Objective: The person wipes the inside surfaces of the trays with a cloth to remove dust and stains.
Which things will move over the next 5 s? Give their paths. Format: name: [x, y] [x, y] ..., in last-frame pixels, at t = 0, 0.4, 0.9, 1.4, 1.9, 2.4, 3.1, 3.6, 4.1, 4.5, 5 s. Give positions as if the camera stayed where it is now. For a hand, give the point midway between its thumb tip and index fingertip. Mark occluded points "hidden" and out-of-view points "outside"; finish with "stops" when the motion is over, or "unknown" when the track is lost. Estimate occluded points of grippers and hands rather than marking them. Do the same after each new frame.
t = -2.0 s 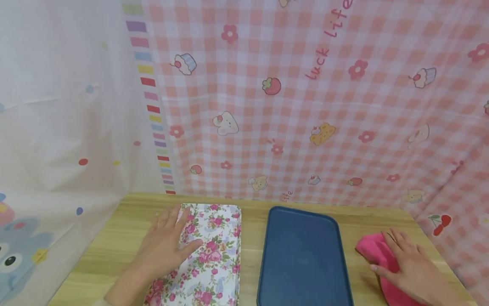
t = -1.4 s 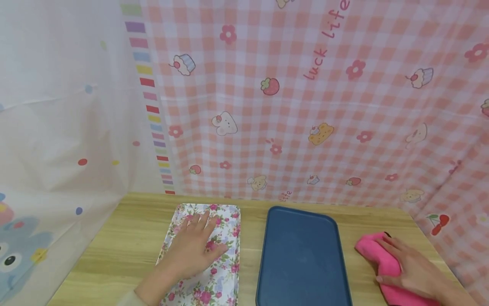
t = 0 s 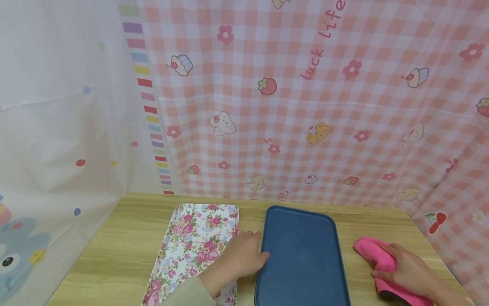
blue plastic tray: [302, 258] [302, 258] [302, 258] [303, 257] [306, 256] [307, 256] [306, 255] [305, 245] [306, 243] stops
pink cleaning cloth: [388, 269] [388, 271] [389, 272] [388, 272] [388, 272] [389, 272] [389, 271] [396, 265] [399, 249] [391, 235] [370, 226]
left hand: [263, 239] [264, 245] [261, 246] [260, 248] [267, 252] [272, 250] [270, 246] [266, 239] [271, 242] stops
right hand: [368, 252] [366, 252] [366, 254] [365, 254] [366, 254] [368, 252] [369, 248] [377, 241] [382, 220] [374, 212] [355, 201]

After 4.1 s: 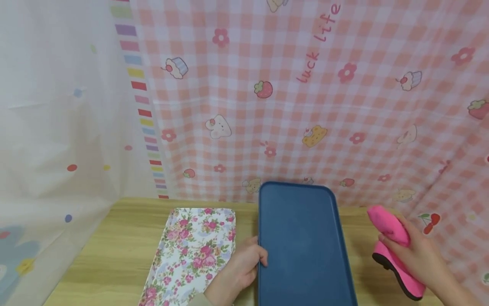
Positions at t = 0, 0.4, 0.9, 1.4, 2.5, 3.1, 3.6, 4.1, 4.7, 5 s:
pink cleaning cloth: [396, 251] [387, 237] [367, 228] [350, 229] [333, 221] [316, 218] [300, 217] [288, 218] [288, 223] [293, 229]
right hand: [378, 222] [370, 213] [352, 203] [337, 205] [320, 199] [303, 194] [289, 195] [278, 194] [275, 203] [276, 211]

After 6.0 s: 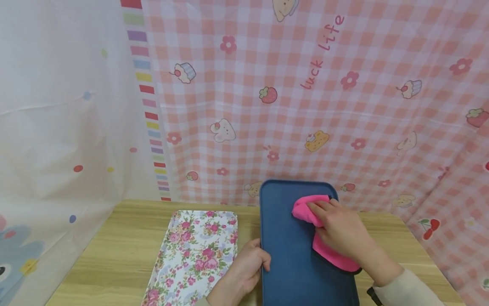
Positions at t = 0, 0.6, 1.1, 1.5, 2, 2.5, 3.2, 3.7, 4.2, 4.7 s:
pink cleaning cloth: [325, 232] [327, 235] [324, 239] [316, 241] [305, 241] [295, 242] [291, 245] [302, 249] [318, 252] [328, 255]
right hand: [308, 212] [314, 210] [314, 213] [306, 216] [296, 215] [285, 216] [280, 224] [287, 231] [301, 234] [312, 232]

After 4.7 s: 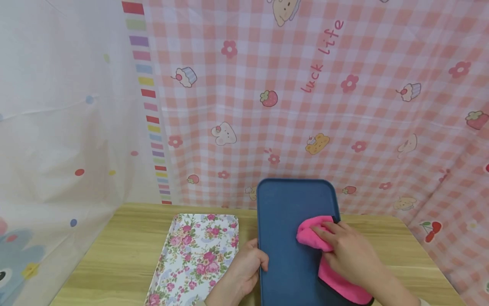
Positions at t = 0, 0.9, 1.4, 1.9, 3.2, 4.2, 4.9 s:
pink cleaning cloth: [330, 258] [324, 257] [309, 259] [295, 260] [302, 262] [328, 265] [321, 267]
right hand: [314, 235] [310, 231] [296, 235] [283, 236] [288, 247] [315, 247] [308, 251]

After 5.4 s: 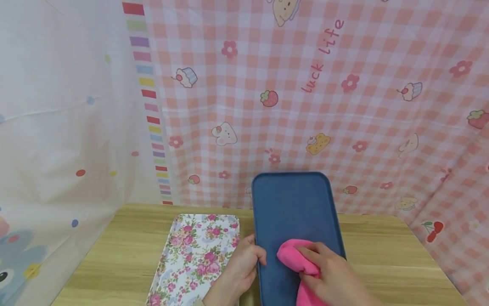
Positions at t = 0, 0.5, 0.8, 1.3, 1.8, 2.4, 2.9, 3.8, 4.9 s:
pink cleaning cloth: [306, 270] [294, 271] [292, 272] [300, 270] [321, 267] [329, 271] [328, 278] [305, 289] [289, 281]
right hand: [293, 258] [285, 265] [285, 271] [296, 270] [313, 265] [322, 266] [321, 277] [294, 297] [280, 283]

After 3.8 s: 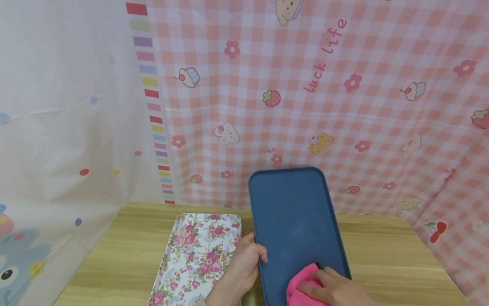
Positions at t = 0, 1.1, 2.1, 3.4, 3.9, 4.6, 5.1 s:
blue plastic tray: [297, 235] [299, 235] [301, 238] stops
pink cleaning cloth: [307, 289] [292, 280] [299, 258] [290, 222] [289, 211] [300, 210] [309, 221]
right hand: [296, 296] [282, 283] [288, 246] [278, 205] [280, 191] [291, 188] [297, 200]

